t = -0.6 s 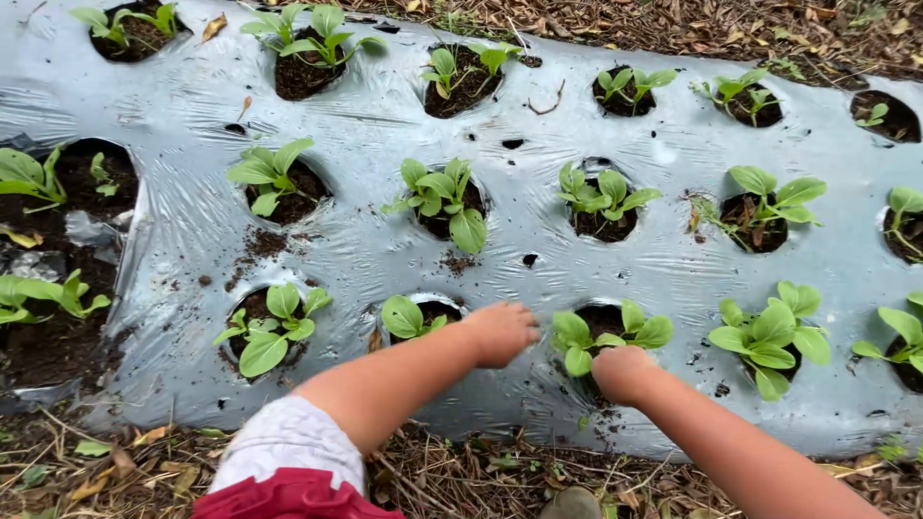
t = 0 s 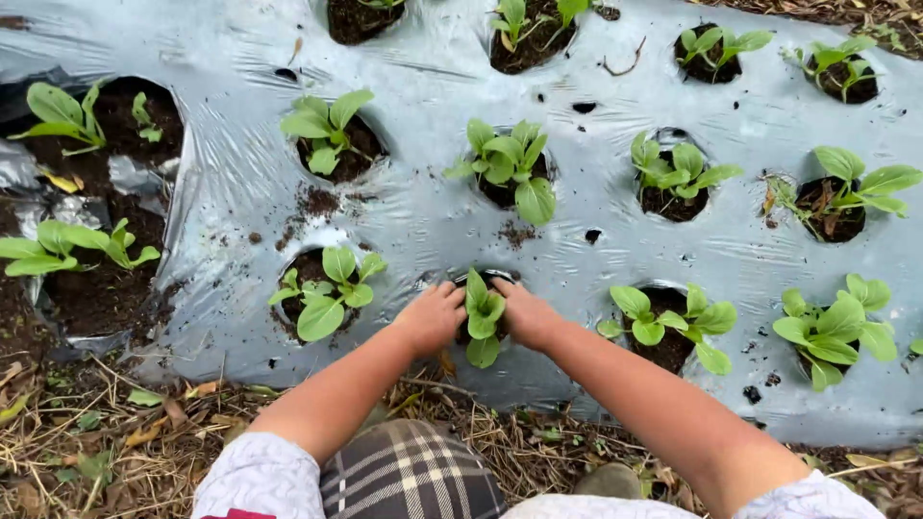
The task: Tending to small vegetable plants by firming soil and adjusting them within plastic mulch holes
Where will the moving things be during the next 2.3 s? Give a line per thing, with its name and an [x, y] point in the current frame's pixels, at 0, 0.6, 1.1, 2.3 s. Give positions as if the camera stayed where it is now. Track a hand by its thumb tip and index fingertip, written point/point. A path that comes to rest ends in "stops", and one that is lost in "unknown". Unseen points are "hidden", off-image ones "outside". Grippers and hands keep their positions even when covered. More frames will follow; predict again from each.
right hand: [498, 310]/[482, 295] [501, 315]/[498, 309] [481, 309]/[477, 284] [504, 321]/[513, 319]

